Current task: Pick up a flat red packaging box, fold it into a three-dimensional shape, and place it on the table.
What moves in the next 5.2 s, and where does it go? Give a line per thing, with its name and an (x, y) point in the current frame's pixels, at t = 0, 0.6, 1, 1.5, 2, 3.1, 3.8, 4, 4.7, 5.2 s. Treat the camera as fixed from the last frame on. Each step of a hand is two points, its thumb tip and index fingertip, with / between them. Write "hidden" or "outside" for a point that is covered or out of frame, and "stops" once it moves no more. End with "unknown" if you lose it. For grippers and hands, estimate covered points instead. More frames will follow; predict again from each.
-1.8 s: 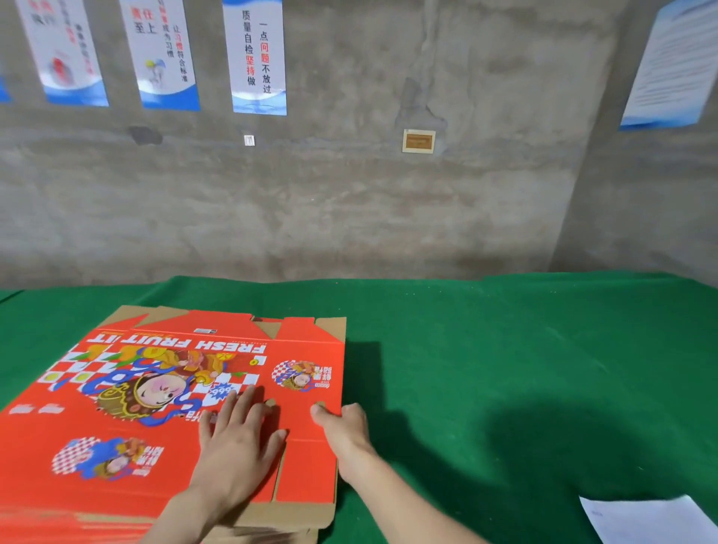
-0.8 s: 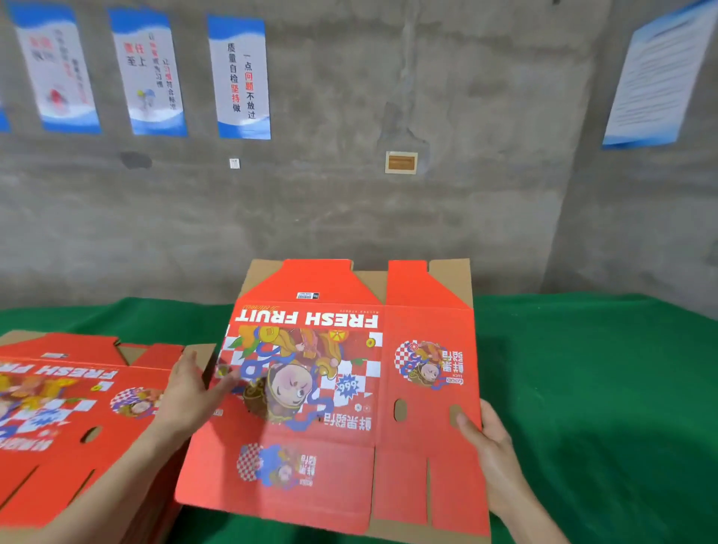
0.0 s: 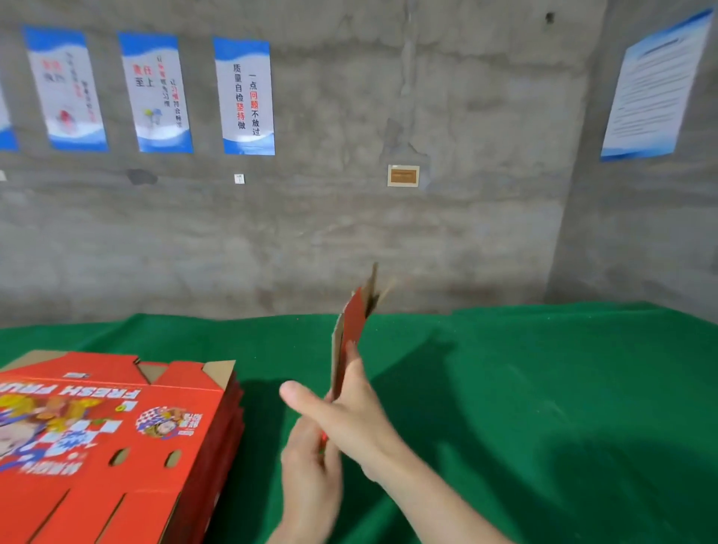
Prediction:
red fruit packaging box: (350, 342) (367, 409) (350, 417) (338, 434) (337, 445) (356, 486) (357, 493) (354, 489) (354, 497) (354, 500)
left hand: (330, 428)/(344, 406) (250, 346)/(241, 343) (234, 357)/(238, 353) (212, 394)/(218, 380) (254, 375)/(253, 378) (274, 425)/(252, 385) (303, 414)/(303, 361) (281, 421)/(298, 370) (287, 429)/(301, 368) (307, 405)/(303, 415)
right hand: (282, 388)/(329, 340) (477, 361)/(477, 348) (466, 354)/(489, 320) (386, 362)/(394, 356) (407, 367)/(408, 370) (430, 414)/(439, 430) (426, 444)/(400, 366) (423, 441)/(401, 367) (418, 432)/(412, 431) (428, 411)/(427, 416)

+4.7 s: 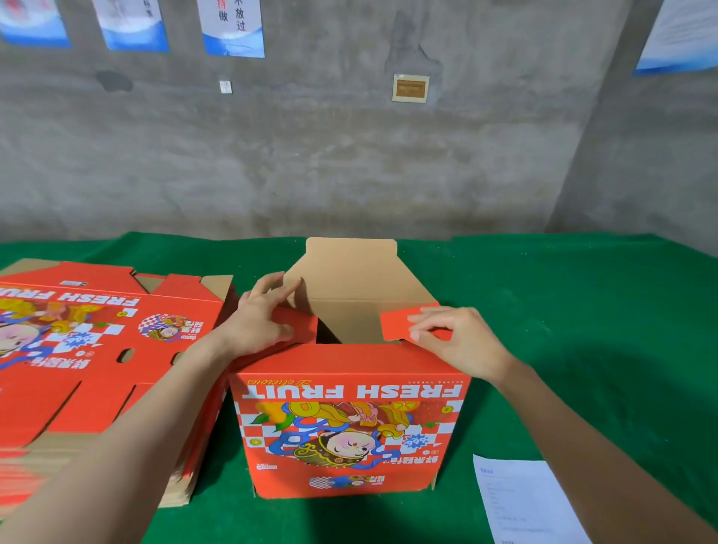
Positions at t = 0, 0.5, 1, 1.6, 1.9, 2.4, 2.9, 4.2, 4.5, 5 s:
red fruit packaging box: (350, 390) (349, 393) (349, 393) (350, 399) (348, 403) (347, 399) (344, 323) (415, 312) (443, 291) (464, 256)
left hand: (286, 332)/(298, 277) (304, 309)/(300, 318) (316, 335)/(296, 292) (317, 345)/(295, 301) (305, 321)/(281, 288) (270, 306)/(266, 309) (245, 342)/(246, 304) (389, 320)/(382, 291) (360, 364)/(352, 352) (366, 372)/(359, 348)
right hand: (414, 337)/(408, 335) (425, 318)/(423, 323) (391, 321)/(408, 296) (391, 331)/(411, 306) (393, 329)/(409, 305) (437, 351)/(418, 383) (432, 330)/(439, 304) (418, 412)/(396, 362) (448, 361)/(423, 326) (461, 316)/(449, 283)

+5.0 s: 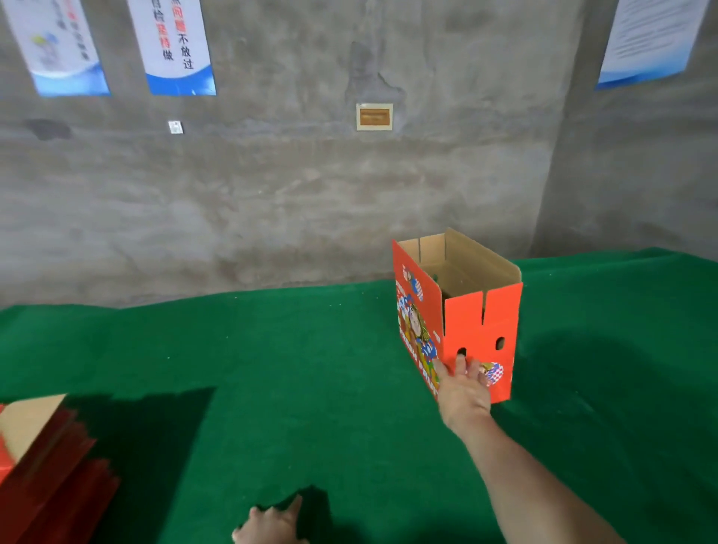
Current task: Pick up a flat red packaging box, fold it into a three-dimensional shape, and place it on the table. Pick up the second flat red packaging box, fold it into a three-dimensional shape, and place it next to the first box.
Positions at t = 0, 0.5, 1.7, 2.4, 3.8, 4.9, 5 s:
red fruit packaging box: (454, 316) (494, 312) (498, 315) stops
red fruit packaging box: (20, 432) (20, 432) outside (125, 510) outside outside outside
left hand: (313, 538)/(305, 482) (306, 542)/(302, 488) outside outside unknown
right hand: (461, 407)/(437, 353) (492, 394)/(467, 341) outside outside outside unknown

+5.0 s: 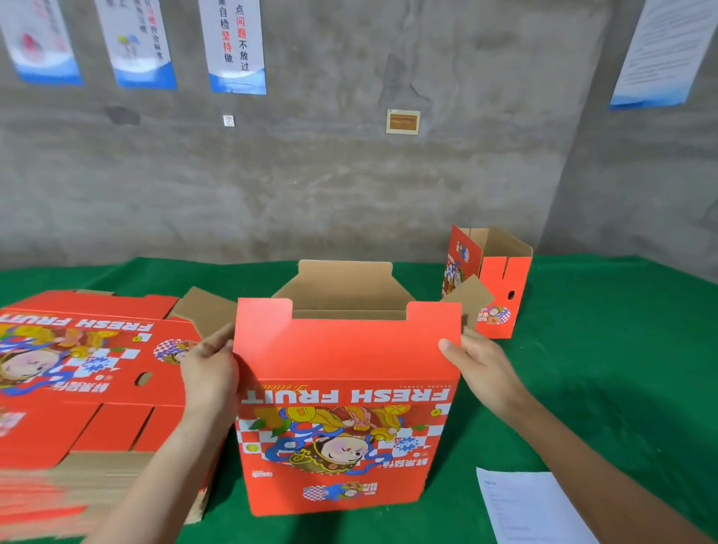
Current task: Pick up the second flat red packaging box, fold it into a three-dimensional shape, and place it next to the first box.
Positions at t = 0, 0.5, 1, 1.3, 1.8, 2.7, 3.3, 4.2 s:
red fruit packaging box: (348, 398) (345, 409) (344, 412) (346, 414) (345, 411) (344, 421) (347, 420) (350, 422)
left hand: (229, 353)/(245, 326) (250, 358)/(231, 319) (263, 366)/(258, 304) (282, 366)/(296, 319) (273, 348)/(295, 305) (273, 338)/(294, 332) (317, 357)/(303, 316) (307, 339)/(291, 310)
right hand: (442, 335)/(436, 355) (419, 337)/(427, 358) (415, 358)/(417, 302) (419, 358)/(380, 305) (422, 360)/(372, 308) (415, 342)/(410, 330) (391, 349)/(390, 321) (394, 348)/(400, 337)

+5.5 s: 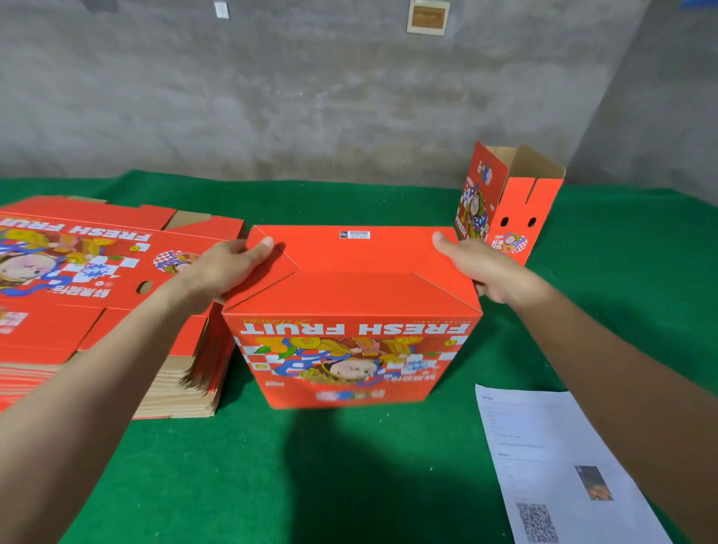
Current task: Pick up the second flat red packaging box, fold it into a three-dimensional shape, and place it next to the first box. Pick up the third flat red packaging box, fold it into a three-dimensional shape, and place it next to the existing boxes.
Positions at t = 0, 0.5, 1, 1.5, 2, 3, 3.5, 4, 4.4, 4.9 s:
red fruit packaging box: (353, 317) (367, 236) (370, 288) (359, 290) (378, 281) (463, 208) (472, 201) (461, 192) stops
red fruit packaging box: (95, 271) (95, 271) (95, 271) (95, 271) (95, 271) (95, 271) (95, 271) (95, 271) (95, 271) (118, 299)
left hand: (273, 233)/(264, 266) (268, 291)/(282, 252) (290, 323)/(287, 306) (362, 231)/(317, 234) (348, 241)/(330, 231) (346, 308)/(343, 294) (344, 310)/(343, 295) (347, 309)/(339, 299) (234, 264)/(226, 238) (154, 330)/(144, 297)
right hand: (430, 230)/(435, 263) (439, 260)/(432, 259) (415, 326)/(451, 275) (398, 364)/(390, 339) (399, 365)/(366, 333) (464, 261)/(446, 233) (476, 247)/(458, 217) (392, 255)/(396, 243) (283, 311)/(285, 303) (219, 311)/(221, 328)

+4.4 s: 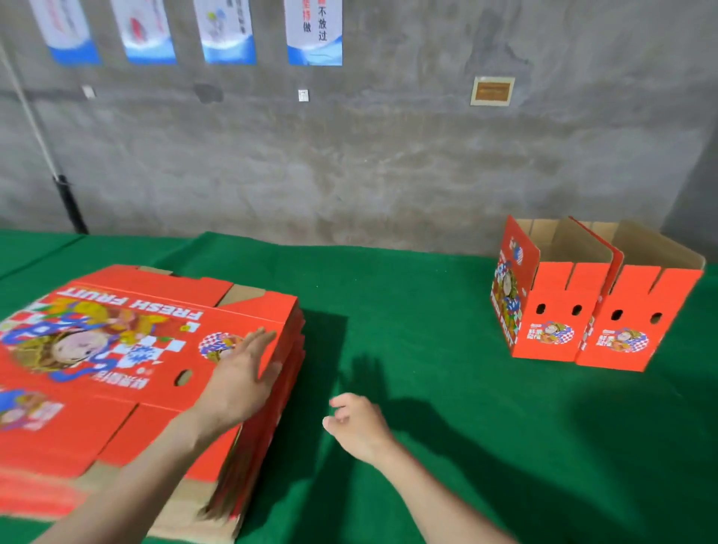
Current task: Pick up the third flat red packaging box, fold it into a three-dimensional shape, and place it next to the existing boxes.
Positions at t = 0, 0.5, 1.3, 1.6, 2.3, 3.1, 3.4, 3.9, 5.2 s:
red fruit packaging box: (123, 353) (159, 367) (330, 405) (342, 417) (373, 449) (384, 465) (398, 459) (400, 464) (392, 457)
left hand: (276, 363)/(272, 329) (177, 439)/(176, 394) (137, 327)/(144, 317) (145, 366)/(151, 339) (188, 395)/(201, 368) (225, 398)/(228, 416) (212, 401)/(205, 363) (274, 411)/(227, 341) (308, 394)/(342, 320)
right hand: (325, 422)/(329, 406) (253, 417)/(252, 439) (467, 457)/(462, 501) (420, 380)/(458, 332) (423, 382)/(425, 371) (533, 444)/(587, 497) (552, 452)/(592, 507) (510, 439)/(524, 450) (469, 466)/(446, 406)

